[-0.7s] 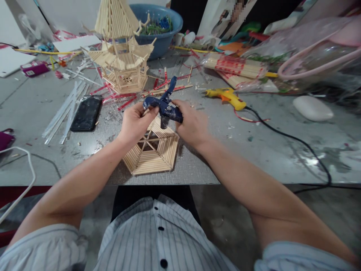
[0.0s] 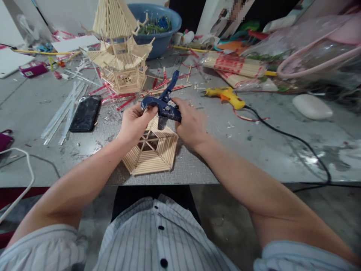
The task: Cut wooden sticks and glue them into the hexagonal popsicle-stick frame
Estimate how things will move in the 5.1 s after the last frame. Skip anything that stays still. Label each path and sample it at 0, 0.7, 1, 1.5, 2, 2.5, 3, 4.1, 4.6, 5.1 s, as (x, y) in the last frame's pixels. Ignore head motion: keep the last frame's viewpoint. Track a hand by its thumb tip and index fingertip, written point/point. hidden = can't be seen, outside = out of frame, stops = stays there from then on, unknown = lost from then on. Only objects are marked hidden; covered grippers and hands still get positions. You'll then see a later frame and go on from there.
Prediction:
blue ratchet cutter: (164, 105) (182, 79) (185, 81) (213, 75) (205, 82) (202, 77) (193, 104) (183, 89) (176, 98) (178, 105)
short wooden stick piece: (147, 109) (143, 103) (141, 101) (139, 97) (141, 101) hidden hidden (143, 101) hidden hidden
left hand: (159, 109)/(151, 116) (139, 95)/(143, 85) (155, 101)/(152, 118) (137, 95)/(142, 101) (139, 97)/(143, 104) (136, 95)/(140, 103) (135, 95)/(138, 103) (141, 99)/(143, 107) (143, 99)/(140, 112) (145, 109)/(144, 115)
right hand: (178, 119)/(170, 100) (172, 116)/(165, 102) (167, 112)/(158, 107) (193, 89)/(195, 99) (189, 97)/(191, 103) (203, 93)/(210, 73) (204, 91)/(190, 79) (183, 113)/(175, 104) (183, 115)/(171, 100) (189, 115)/(181, 103)

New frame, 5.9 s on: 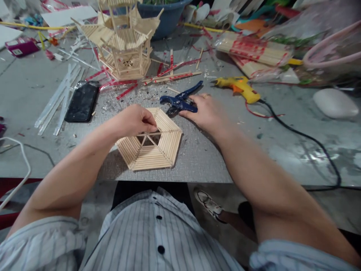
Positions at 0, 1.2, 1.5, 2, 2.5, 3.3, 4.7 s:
blue ratchet cutter: (180, 102) (193, 75) (194, 70) (174, 105) (174, 107) (174, 107) (172, 102)
yellow hot glue gun: (240, 87) (240, 87) (240, 87) (240, 87) (240, 87) (240, 87) (261, 46)
short wooden stick piece: (155, 127) (151, 126) (151, 125) (156, 136) (155, 143) (155, 142) (156, 127)
left hand: (151, 131)/(154, 132) (154, 126)/(150, 128) (153, 126)/(149, 128) (154, 138)/(150, 140) (152, 145)/(150, 146) (151, 146)/(149, 149) (154, 128)/(152, 130)
right hand: (179, 113)/(185, 100) (196, 88)/(196, 90) (197, 87)/(195, 89) (176, 112)/(179, 109) (177, 116)/(179, 111) (179, 116)/(179, 111) (251, 78)/(248, 71)

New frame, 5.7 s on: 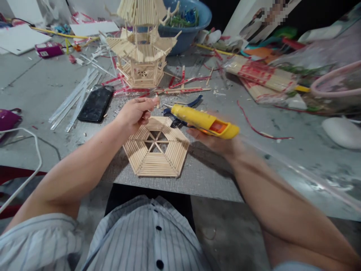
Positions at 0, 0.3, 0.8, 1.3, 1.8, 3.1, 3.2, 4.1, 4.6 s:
yellow hot glue gun: (204, 122) (194, 128) (193, 130) (194, 130) (196, 129) (221, 106) (219, 106) (215, 109) (214, 110)
short wooden stick piece: (157, 98) (158, 100) (159, 102) (159, 102) (160, 102) (159, 107) (160, 108) stops
left hand: (159, 100)/(153, 106) (161, 99)/(154, 106) (161, 98)/(154, 107) (161, 98)/(155, 107) (164, 98)/(155, 106) (164, 108)/(159, 113) (164, 111)/(161, 114) stops
right hand: (184, 131)/(188, 128) (184, 133)/(185, 126) (188, 132)/(187, 129) (188, 133)/(188, 129) (187, 134)/(188, 127) (198, 118)/(202, 124) (205, 117)/(205, 124) (202, 121)/(205, 126) (198, 121)/(206, 126)

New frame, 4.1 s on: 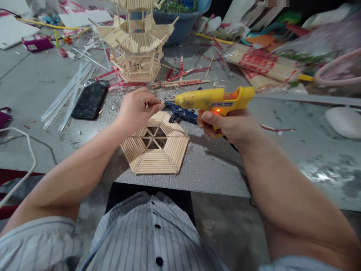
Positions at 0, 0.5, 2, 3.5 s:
yellow hot glue gun: (214, 101) (214, 102) (269, 81) (254, 89)
short wooden stick piece: (155, 104) (155, 105) (157, 143) (156, 146)
left hand: (159, 106)/(159, 108) (160, 107)/(160, 109) (155, 143)/(154, 144) (155, 146)/(153, 148)
right hand: (200, 114)/(204, 120) (196, 114)/(205, 120) (245, 89)/(252, 84) (237, 99)/(237, 96)

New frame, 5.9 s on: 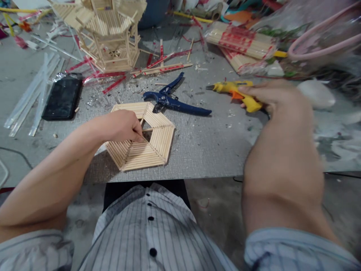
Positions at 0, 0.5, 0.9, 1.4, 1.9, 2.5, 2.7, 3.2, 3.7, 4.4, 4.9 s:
short wooden stick piece: (162, 84) (162, 84) (162, 84) (162, 84) (162, 84) (162, 84) (162, 84) (146, 64) (148, 94) (146, 106) (123, 87)
left hand: (141, 139)/(139, 142) (143, 142)/(140, 142) (141, 142)/(141, 143) (139, 142)/(141, 143) (139, 142)/(140, 142) (140, 141)/(139, 143) (143, 135)/(139, 139) (136, 101)/(137, 104) (149, 102)/(149, 111) (144, 101)/(145, 100) (126, 89)/(125, 101)
right hand: (235, 94)/(241, 94) (234, 96)/(249, 94) (238, 63)/(239, 71) (241, 77)/(243, 72) (224, 74)/(224, 71) (186, 81)/(183, 83) (170, 80)/(171, 80) (148, 71)/(151, 68) (143, 97)/(151, 92) (144, 114)/(149, 113) (142, 132)/(141, 125)

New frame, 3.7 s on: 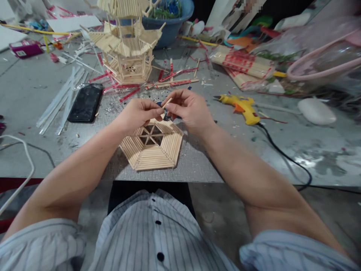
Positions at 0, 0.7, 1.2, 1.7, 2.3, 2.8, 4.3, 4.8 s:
blue ratchet cutter: (165, 111) (165, 111) (165, 111) (165, 111) (179, 105) (174, 93) (193, 74) (198, 71)
hexagonal wooden stick frame: (151, 139) (151, 139) (150, 138) (148, 125) (150, 123) (150, 124) (141, 125) (141, 125)
short wooden stick piece: (166, 103) (163, 112) (142, 96) hidden hidden hidden (149, 123) (149, 124)
left hand: (163, 110)/(162, 118) (159, 109)/(159, 108) (142, 98)/(140, 107) (139, 104)/(136, 106) (138, 108)/(136, 108) (139, 109)/(137, 107) (151, 126)/(146, 129) (146, 129)/(146, 130)
right hand: (161, 105)/(166, 101) (159, 120)/(162, 119) (153, 136)/(152, 130) (151, 124)/(157, 124) (189, 115)/(186, 110) (176, 110)/(178, 106) (185, 99)/(191, 96) (187, 97)/(191, 92)

